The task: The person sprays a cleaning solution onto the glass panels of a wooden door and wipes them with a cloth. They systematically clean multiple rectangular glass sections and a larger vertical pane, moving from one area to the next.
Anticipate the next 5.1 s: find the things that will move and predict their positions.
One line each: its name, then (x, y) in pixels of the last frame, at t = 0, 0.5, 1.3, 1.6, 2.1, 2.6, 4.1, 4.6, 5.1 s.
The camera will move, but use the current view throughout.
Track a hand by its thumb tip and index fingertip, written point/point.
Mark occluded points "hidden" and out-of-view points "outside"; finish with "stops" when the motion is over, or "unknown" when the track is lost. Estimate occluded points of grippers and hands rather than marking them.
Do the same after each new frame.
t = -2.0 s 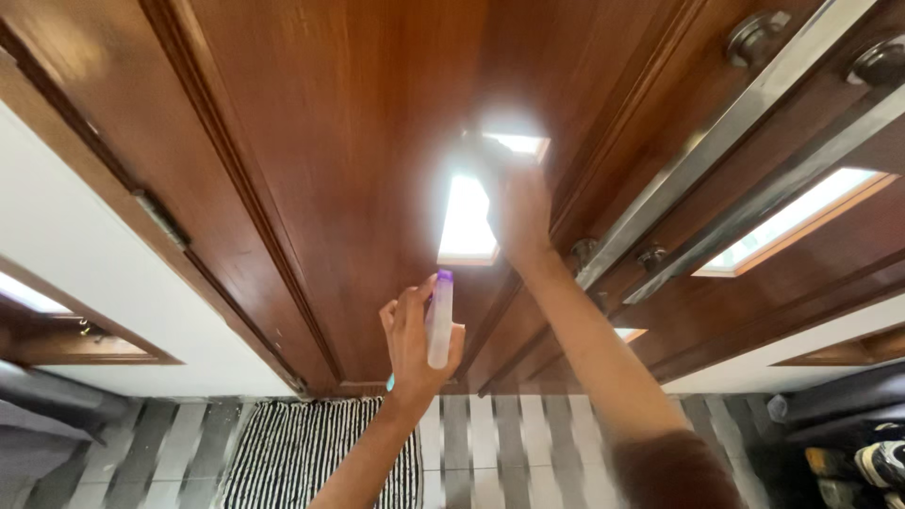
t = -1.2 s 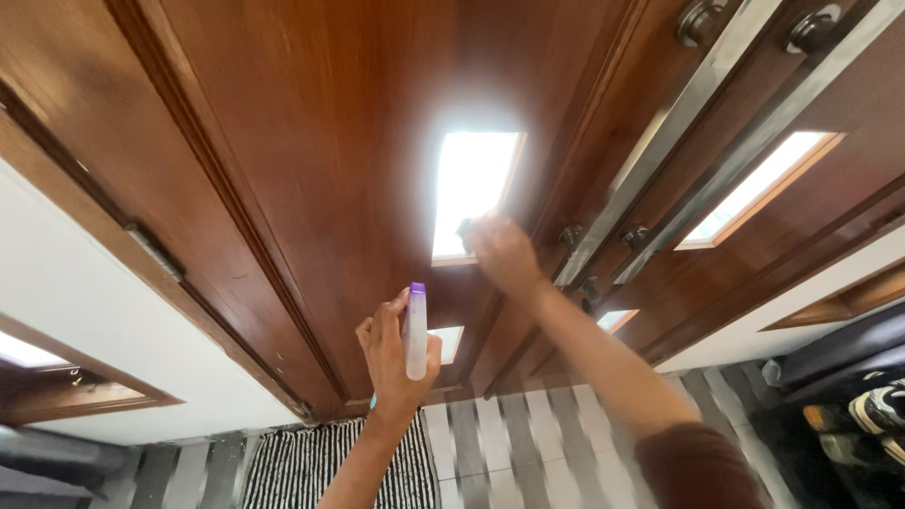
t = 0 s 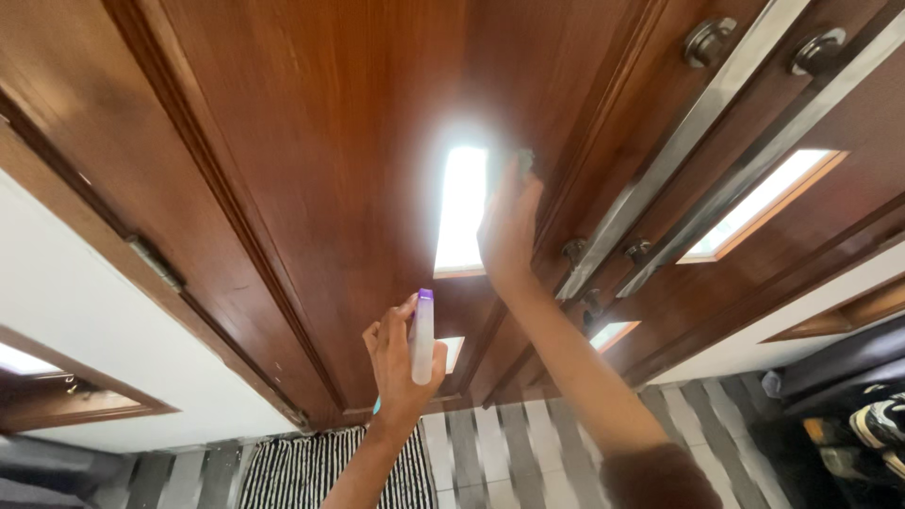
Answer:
spray bottle with purple nozzle: (421, 349) (397, 359) (397, 370) (415, 367) (417, 415) (417, 401) (399, 414) (405, 408) (410, 409)
grey-green cleaning cloth: (512, 164) (424, 169) (449, 254) (469, 168) (442, 267) (445, 323) (415, 335) (429, 332) (432, 335)
left hand: (429, 344)/(416, 302) (407, 352)/(390, 309) (403, 361)/(387, 324) (420, 360)/(403, 323) (429, 412)/(413, 381) (425, 400)/(411, 371) (409, 415)/(392, 386) (415, 408)/(401, 378) (419, 408)/(404, 379)
right hand: (499, 193)/(513, 157) (432, 207)/(416, 185) (463, 271)/(449, 252) (487, 190)/(468, 164) (448, 294)/(432, 284) (458, 336)/(439, 325) (425, 346)/(409, 333) (443, 341)/(431, 328) (438, 352)/(433, 337)

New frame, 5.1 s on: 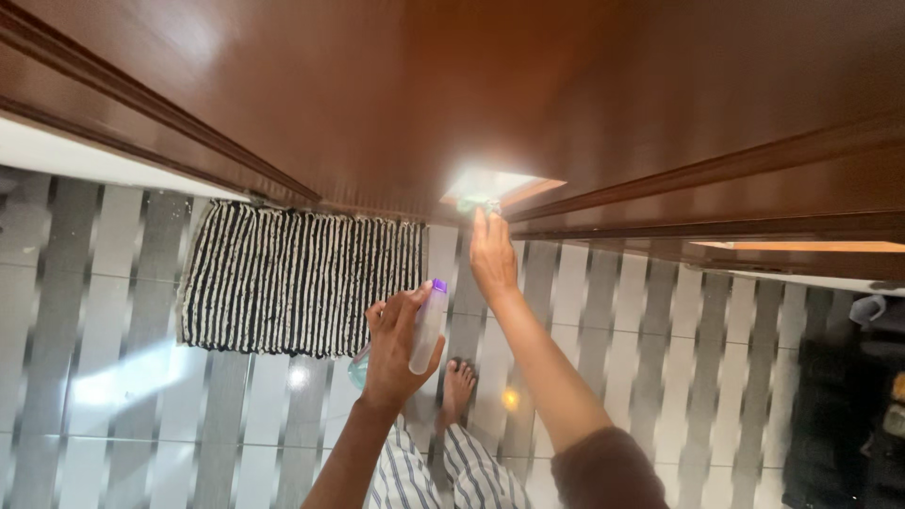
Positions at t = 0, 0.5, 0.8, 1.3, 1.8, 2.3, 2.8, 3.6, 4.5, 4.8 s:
spray bottle with purple nozzle: (426, 341) (427, 335) (430, 341) (441, 372) (467, 465) hidden hidden hidden hidden hidden
grey-green cleaning cloth: (478, 202) (460, 201) (466, 199) (466, 240) (527, 351) outside hidden hidden hidden hidden
left hand: (439, 338)/(428, 288) (441, 336)/(430, 285) (441, 340)/(433, 288) (456, 367)/(443, 315) (488, 464)/(477, 396) unknown
right hand: (479, 233)/(480, 206) (463, 222)/(451, 202) (488, 217)/(467, 191) (466, 251)/(460, 238) (543, 360)/(527, 342) outside unknown

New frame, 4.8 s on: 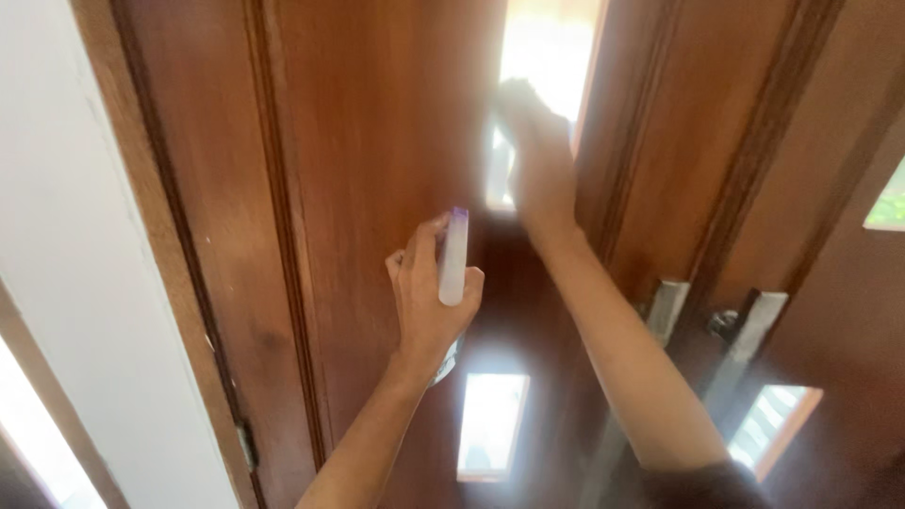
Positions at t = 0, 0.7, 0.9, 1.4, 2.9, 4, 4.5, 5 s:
spray bottle with purple nozzle: (452, 269) (558, 331) (604, 318) (592, 274) (536, 285) (545, 417) (567, 447) (563, 442)
grey-green cleaning cloth: (515, 105) (632, 243) (689, 238) (615, 217) (573, 198) (641, 240) (590, 320) (570, 378)
left hand: (466, 274)/(450, 220) (574, 335)/(564, 277) (620, 335)/(608, 279) (603, 273)/(598, 216) (544, 284)/(531, 229) (557, 414)/(550, 362) (571, 444)/(563, 397) (564, 439)/(554, 395)
right hand: (519, 123)/(506, 111) (640, 272)/(638, 247) (697, 273)/(686, 244) (634, 245)/(612, 214) (593, 223)/(570, 201) (655, 273)/(636, 243) (609, 345)/(591, 322) (582, 380)/(566, 364)

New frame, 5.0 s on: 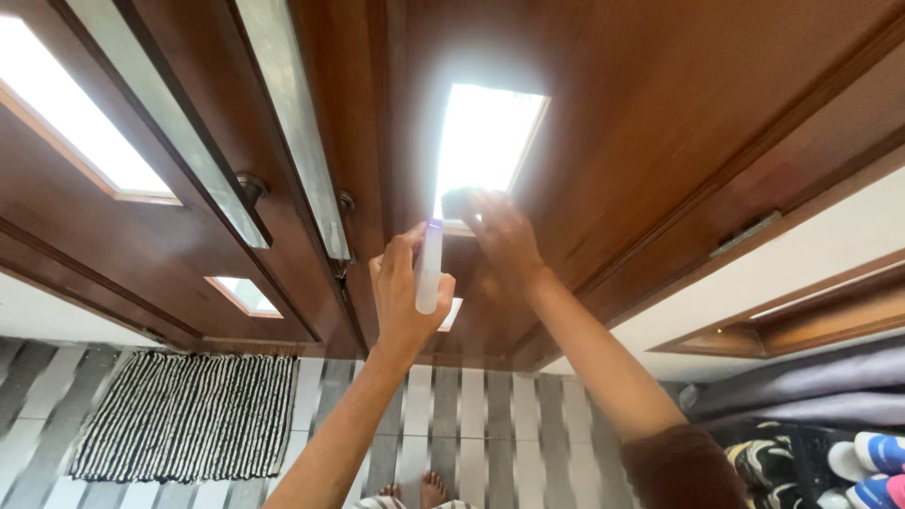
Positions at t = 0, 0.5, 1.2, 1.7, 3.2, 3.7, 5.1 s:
spray bottle with purple nozzle: (428, 279) (420, 273) (421, 277) (411, 275) (405, 283) (402, 279) (399, 292)
grey-green cleaning cloth: (462, 204) (465, 173) (483, 229) (522, 132) (460, 236) (471, 129) (473, 160)
left hand: (434, 274)/(427, 226) (426, 271)/(418, 225) (428, 275)/(427, 229) (420, 271)/(415, 222) (414, 281)/(402, 237) (409, 275)/(397, 232) (409, 288)/(397, 243)
right hand: (478, 208)/(461, 187) (474, 200)/(459, 176) (477, 252)/(488, 222) (507, 151)/(532, 117) (471, 252)/(465, 222) (460, 155)/(477, 105) (486, 173)/(480, 156)

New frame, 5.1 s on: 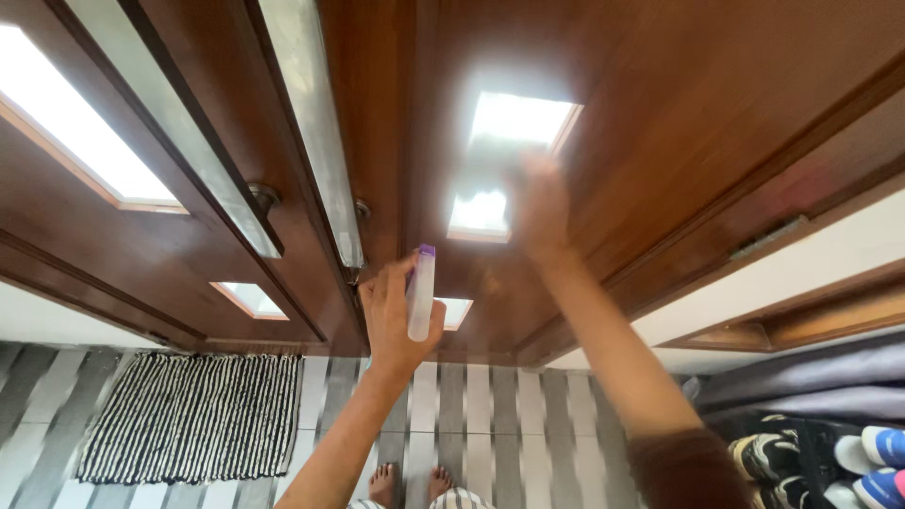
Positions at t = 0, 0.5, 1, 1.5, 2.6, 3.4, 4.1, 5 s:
spray bottle with purple nozzle: (420, 304) (424, 355) (428, 374) (419, 381) (417, 377) (427, 370) (424, 366) (433, 368)
grey-green cleaning cloth: (495, 165) (458, 228) (478, 318) (444, 294) (453, 295) (457, 313) (446, 287) (456, 315)
left hand: (430, 299)/(418, 253) (436, 356)/(427, 317) (437, 378)/(425, 346) (427, 384)/(420, 350) (423, 378)/(420, 347) (434, 371)/(428, 339) (430, 368)/(425, 334) (440, 373)/(434, 337)
right hand: (509, 179)/(503, 162) (481, 248)/(463, 232) (495, 335)/(476, 313) (457, 303)/(446, 292) (466, 300)/(459, 293) (464, 318)/(457, 310) (458, 291)/(446, 283) (463, 323)/(458, 315)

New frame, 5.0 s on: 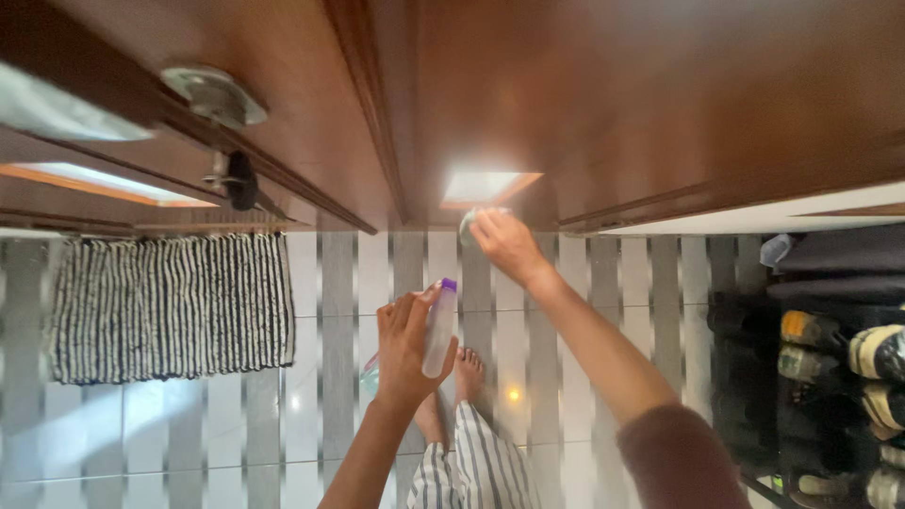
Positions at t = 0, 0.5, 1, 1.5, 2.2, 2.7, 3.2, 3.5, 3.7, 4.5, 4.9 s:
spray bottle with purple nozzle: (438, 341) (566, 377) outside hidden hidden hidden hidden hidden hidden hidden hidden
grey-green cleaning cloth: (472, 225) (551, 317) (750, 378) outside hidden hidden hidden hidden hidden hidden hidden
left hand: (450, 343)/(438, 289) (577, 382)/(581, 319) outside unknown
right hand: (484, 236)/(476, 224) (564, 325)/(557, 306) (783, 390)/(774, 364) outside unknown

